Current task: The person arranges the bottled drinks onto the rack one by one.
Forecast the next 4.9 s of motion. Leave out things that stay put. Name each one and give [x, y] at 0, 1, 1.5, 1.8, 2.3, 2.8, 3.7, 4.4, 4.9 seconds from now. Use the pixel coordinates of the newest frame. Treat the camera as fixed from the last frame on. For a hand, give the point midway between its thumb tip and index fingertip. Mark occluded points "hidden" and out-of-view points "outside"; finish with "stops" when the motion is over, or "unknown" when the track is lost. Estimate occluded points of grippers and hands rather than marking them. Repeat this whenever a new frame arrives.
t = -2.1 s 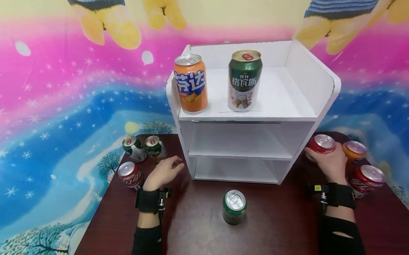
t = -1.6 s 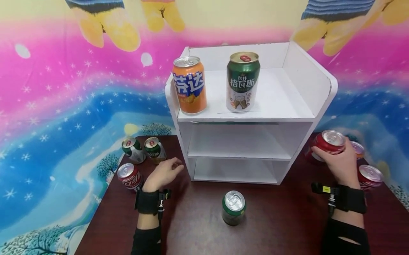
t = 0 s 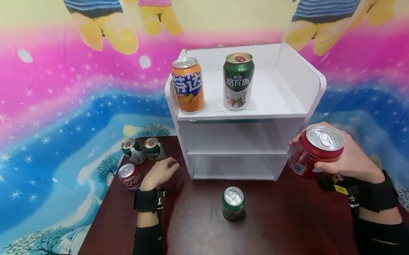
red and purple Coca-Cola can: [315, 151] [306, 94] [295, 90] [291, 91] [286, 88] [286, 85] [285, 82] stops
right hand: [309, 149] [301, 89] [292, 82] [288, 80] [285, 75] [287, 73] [282, 82] stops

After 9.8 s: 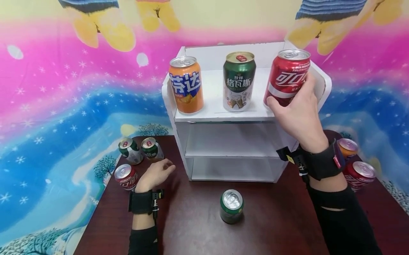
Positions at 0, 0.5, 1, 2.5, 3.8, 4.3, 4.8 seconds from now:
right hand: [288, 82] [287, 83] [288, 82] [286, 88] [233, 197] [231, 206] [229, 209]

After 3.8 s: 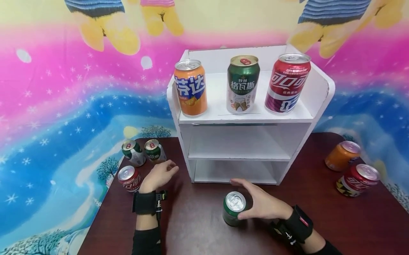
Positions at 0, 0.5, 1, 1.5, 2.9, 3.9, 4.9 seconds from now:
green Sprite can: [234, 208] [234, 208] [233, 208] [239, 190] [241, 147] [232, 138] [228, 137]
right hand: [236, 198] [234, 208] [232, 211] [236, 192] [241, 142] [233, 132] [228, 135]

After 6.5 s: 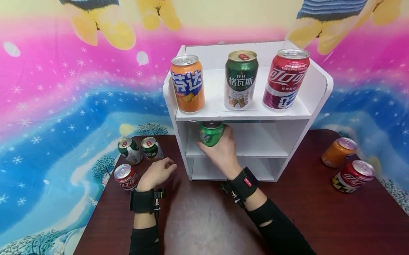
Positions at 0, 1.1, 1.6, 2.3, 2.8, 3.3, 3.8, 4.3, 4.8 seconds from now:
right hand: [212, 133] [208, 135] [208, 136] [209, 137] [209, 137] [209, 136] [207, 137] stops

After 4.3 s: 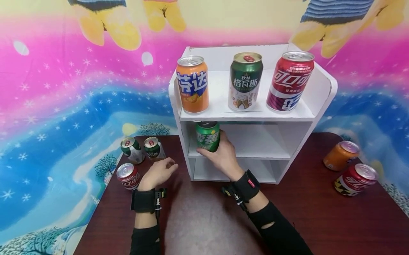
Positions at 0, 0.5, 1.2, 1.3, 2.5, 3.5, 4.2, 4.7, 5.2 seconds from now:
right hand: [208, 139] [208, 139] [204, 142] [203, 142] [202, 140] [236, 175] [282, 182] [318, 177] [355, 187]

